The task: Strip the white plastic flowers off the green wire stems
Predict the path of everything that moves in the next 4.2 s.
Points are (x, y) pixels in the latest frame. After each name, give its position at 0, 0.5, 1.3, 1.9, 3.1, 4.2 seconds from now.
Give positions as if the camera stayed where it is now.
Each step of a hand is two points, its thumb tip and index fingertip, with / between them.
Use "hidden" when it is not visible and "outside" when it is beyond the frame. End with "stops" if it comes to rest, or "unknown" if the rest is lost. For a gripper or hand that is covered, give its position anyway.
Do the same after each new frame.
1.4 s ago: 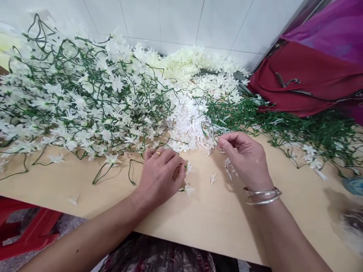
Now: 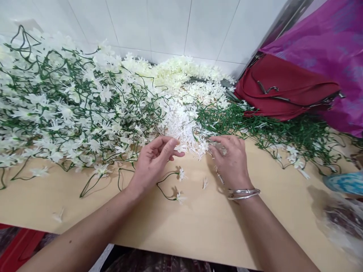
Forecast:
small white plastic flower: hidden (180, 147) (181, 146) (185, 146) (192, 151) (195, 155)
left hand: (178, 141)/(180, 146) (179, 146)/(177, 145) (181, 145)/(181, 141) (184, 149)/(186, 145) (189, 153)/(192, 153) (190, 156)/(194, 156)
right hand: (211, 145)/(209, 140) (208, 150)/(203, 151) (196, 149)/(195, 149) (198, 153)/(199, 151) (193, 153)/(196, 149) (195, 156)/(199, 161)

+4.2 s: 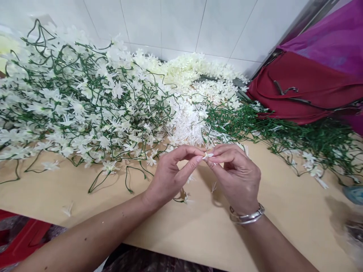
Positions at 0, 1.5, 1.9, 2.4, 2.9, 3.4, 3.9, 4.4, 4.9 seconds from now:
small white plastic flower: (206, 156) (200, 152) (200, 152) (199, 149) (201, 148) (205, 153) (210, 155) (260, 136) (245, 139)
left hand: (202, 157)/(205, 157) (201, 150)/(200, 154) (200, 150)/(200, 153) (200, 150)/(198, 149) (202, 152)/(200, 151) (202, 158)/(203, 157) (200, 161)/(205, 157) (216, 147)/(222, 147) (203, 104)/(207, 101)
right hand: (206, 157)/(211, 164) (204, 151)/(206, 154) (204, 151)/(205, 154) (203, 151)/(204, 153) (202, 151)/(202, 154) (208, 155)/(211, 157) (215, 153)/(215, 154) (256, 134)/(262, 138) (244, 135)/(247, 138)

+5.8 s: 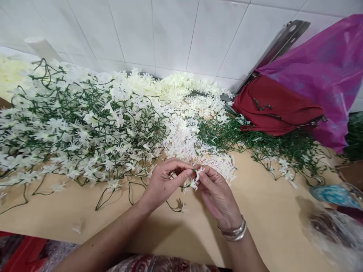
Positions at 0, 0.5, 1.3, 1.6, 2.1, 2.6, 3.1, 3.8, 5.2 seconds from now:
green wire stem with white flower: (188, 178) (189, 183) (189, 185) (187, 184) (187, 185) (190, 181) (186, 172) (165, 179) (165, 179)
left hand: (192, 171)/(194, 171) (192, 175)/(195, 175) (192, 176)/(194, 179) (191, 175)/(193, 177) (193, 176)/(194, 178) (193, 173)/(194, 174) (189, 168)/(189, 166) (154, 147)/(147, 132) (119, 153)/(115, 147)
right hand: (198, 173)/(200, 175) (199, 176)/(199, 177) (197, 177)/(197, 179) (195, 175)/(196, 177) (195, 175)/(198, 180) (200, 171)/(199, 168) (203, 171)/(200, 166) (207, 169)/(204, 162) (185, 182)/(181, 179)

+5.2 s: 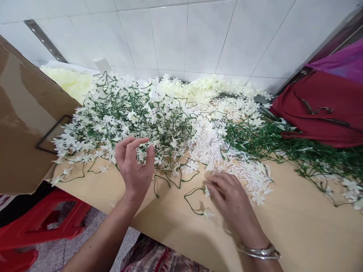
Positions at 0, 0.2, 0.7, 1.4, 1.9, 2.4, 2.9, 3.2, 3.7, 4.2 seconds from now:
white plastic stamen piece: (232, 203) (232, 203) (232, 203) (232, 203) (232, 203) (232, 203) (232, 203) (221, 201) (232, 195) (230, 177)
left hand: (152, 146)/(149, 140) (151, 145)/(147, 138) (145, 130)/(138, 123) (135, 127)/(131, 121) (199, 179)/(211, 177) (214, 196)/(223, 195) (227, 223)/(218, 203) (217, 199)/(213, 196) (206, 181)/(211, 177) (197, 171)/(204, 168)
right hand: (208, 184)/(205, 180) (209, 184)/(205, 179) (209, 182)/(205, 179) (209, 182)/(205, 179) (209, 183)/(204, 179) (213, 184)/(207, 180) (227, 201)/(225, 193) (225, 202)/(221, 207) (234, 197)/(229, 196) (230, 176)/(226, 175)

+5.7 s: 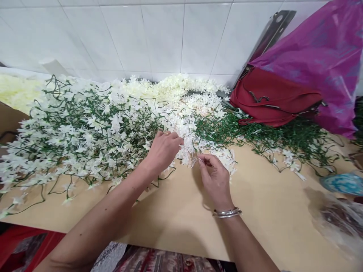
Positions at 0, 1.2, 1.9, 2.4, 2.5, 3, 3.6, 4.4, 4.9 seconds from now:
small white plastic flower: hidden (198, 157) (206, 156) (218, 154) (220, 153) (220, 153) (206, 159) (197, 161) (195, 162)
forked green wire stem: hidden hidden hidden hidden hidden (186, 165) (186, 170) (185, 175) (184, 177)
left hand: (178, 145)/(181, 146) (197, 159)/(198, 155) (195, 155)/(191, 146) (191, 146)/(192, 148) (192, 147)/(192, 148) (189, 149)/(192, 145) (195, 159)/(197, 160) (195, 161)/(193, 165) (196, 161)/(193, 165)
right hand: (200, 160)/(197, 158) (201, 159)/(204, 157) (209, 155)/(210, 157) (217, 153)/(220, 156) (219, 153)/(222, 155) (220, 151)/(220, 154) (206, 156)/(204, 160) (198, 160)/(197, 163) (195, 160)/(196, 163)

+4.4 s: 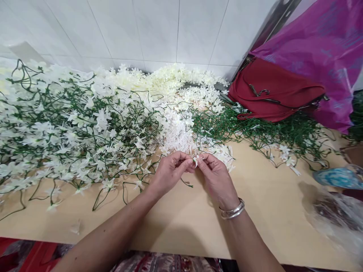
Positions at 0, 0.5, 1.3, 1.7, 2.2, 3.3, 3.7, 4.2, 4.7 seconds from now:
small white plastic flower: (196, 160) (194, 161) (195, 155) (194, 154) (191, 158) (194, 182) stops
forked green wire stem: (183, 175) (182, 177) (182, 175) (182, 173) (182, 175) (171, 184) stops
small white plastic flower: hidden hidden hidden hidden hidden (199, 158) (191, 152) (184, 152) (187, 153)
left hand: (194, 160)/(192, 164) (195, 160)/(191, 164) (193, 155)/(191, 160) (194, 156)/(192, 160) (194, 158)/(191, 161) (197, 164)/(203, 152) (191, 153)/(190, 149) (187, 150)/(183, 150) (188, 152)/(185, 153)
right hand: (196, 159)/(195, 162) (194, 159)/(195, 162) (202, 157)/(202, 154) (196, 162)/(193, 156) (195, 160)/(190, 159) (206, 157)/(206, 159) (206, 155)/(205, 153) (212, 155)/(206, 153) (191, 157)/(190, 149)

